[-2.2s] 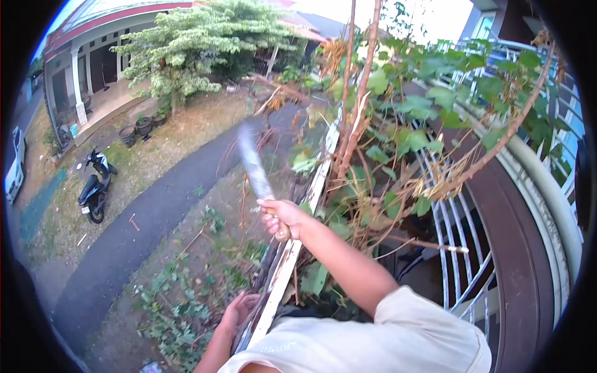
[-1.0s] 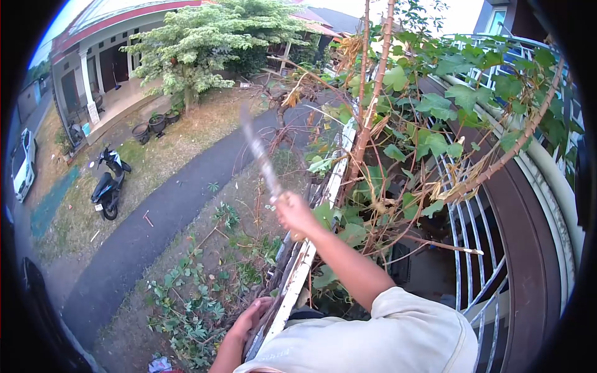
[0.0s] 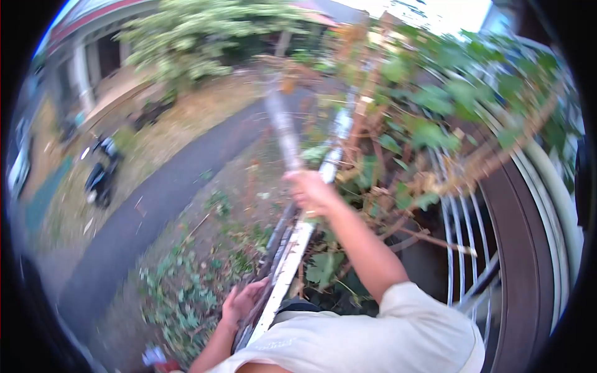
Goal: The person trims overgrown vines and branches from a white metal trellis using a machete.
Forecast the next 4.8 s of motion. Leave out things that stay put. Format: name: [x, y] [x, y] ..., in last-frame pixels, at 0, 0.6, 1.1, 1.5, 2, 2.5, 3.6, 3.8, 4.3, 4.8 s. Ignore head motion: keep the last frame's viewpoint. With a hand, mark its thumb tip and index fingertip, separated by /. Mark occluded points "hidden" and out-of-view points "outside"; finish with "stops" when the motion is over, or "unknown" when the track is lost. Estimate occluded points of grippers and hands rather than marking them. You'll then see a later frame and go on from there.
machete with wooden handle: [287, 145] [424, 88] [218, 113] [330, 29] [358, 80] [367, 101] [368, 76] [299, 114] [191, 148] [243, 111]
left hand: [236, 285]/[269, 284] [235, 288]/[261, 285] [238, 288]/[264, 286] [262, 286]/[267, 280] [284, 295]/[276, 280] [291, 296]/[268, 277] [290, 294]/[268, 267] stops
right hand: [293, 175]/[291, 179] [392, 104]/[397, 88] [268, 115]/[231, 90] [336, 67]/[319, 68] unknown

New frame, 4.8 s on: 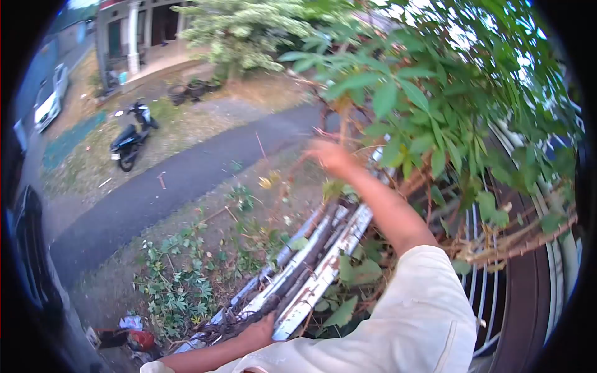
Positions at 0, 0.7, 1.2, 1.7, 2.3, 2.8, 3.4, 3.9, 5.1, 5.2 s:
machete with wooden handle: [289, 129] [359, 160] [148, 154] [356, 157] [328, 171] [300, 183] [276, 219] [275, 211] [284, 220] [286, 221]
thick forked cassava branch with leaves: [462, 84] [462, 84] [462, 84] [462, 84] [462, 84] [462, 84] [462, 84] [462, 84] [433, 117] [433, 115]
thin leafy cassava branch: [504, 87] [504, 87] [504, 87] [504, 87] [504, 87] [504, 87] [289, 128] [304, 114] [334, 103] [334, 103]
left hand: [288, 343]/[272, 312] [286, 342]/[271, 312] [286, 342]/[271, 312] [286, 342]/[272, 313] [287, 341]/[272, 311] [286, 340]/[269, 314] [291, 148]/[280, 136] [299, 117]/[296, 116] [398, 120]/[401, 120] [405, 127]/[410, 123]
right hand: [316, 170]/[314, 166] [351, 168]/[357, 181] [197, 185]/[211, 170] [357, 174]/[355, 177] [288, 215]/[300, 220] [307, 202]/[308, 214] [296, 231]/[303, 231] [299, 226]/[306, 229] [299, 232]/[306, 232] [300, 233]/[306, 233]

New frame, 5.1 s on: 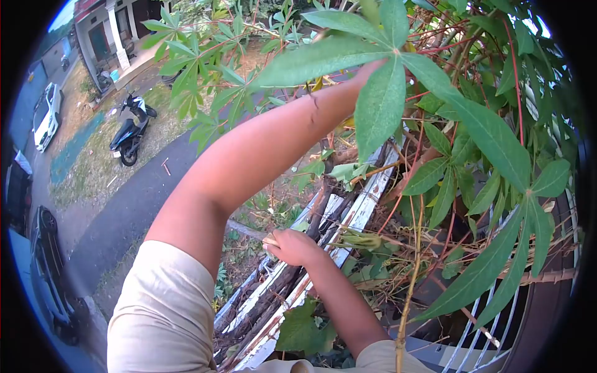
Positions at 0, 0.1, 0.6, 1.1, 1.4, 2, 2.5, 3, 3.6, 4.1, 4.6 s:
machete with wooden handle: [247, 230] [250, 233] [252, 232] [254, 231] [255, 230] [245, 229] [229, 229] [232, 229] [250, 245] [70, 88] [195, 200]
thick forked cassava branch with leaves: [466, 65] [476, 59] [531, 91] outside [381, 6] outside [164, 30] [167, 237] [201, 258] [167, 266] [145, 264]
left hand: [403, 72]/[408, 71] [416, 83]/[423, 77] [438, 100]/[441, 92] [254, 167]/[260, 146] [350, 210]/[363, 190] [311, 30]/[321, 31] unknown
right hand: [267, 247]/[279, 243] [267, 249]/[279, 244] [266, 244]/[275, 237] [264, 243]/[274, 238] [267, 248]/[277, 244] [270, 247]/[274, 243] [265, 249]/[276, 243] [264, 248]/[280, 245] [255, 244]/[266, 239] [86, 133]/[108, 137] [211, 215]/[218, 234]

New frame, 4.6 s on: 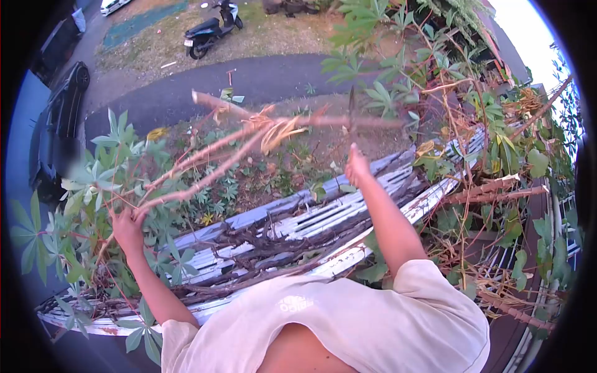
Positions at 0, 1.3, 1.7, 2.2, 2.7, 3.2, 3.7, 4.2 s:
machete with wooden handle: [353, 119] hidden [345, 143] [338, 114] [326, 78] [364, 118] [404, 62] [334, 141]
thick forked cassava branch with leaves: [233, 145] [240, 161] [223, 165] [242, 144] [247, 173] [229, 141] [227, 133] [223, 168]
left hand: [145, 213]/[134, 216] [167, 213]/[148, 216] [157, 213]/[139, 216] [165, 207]/[146, 212] [159, 211]/[145, 218] [135, 209]/[127, 222] [133, 211]/[130, 225] [141, 208]/[136, 222]

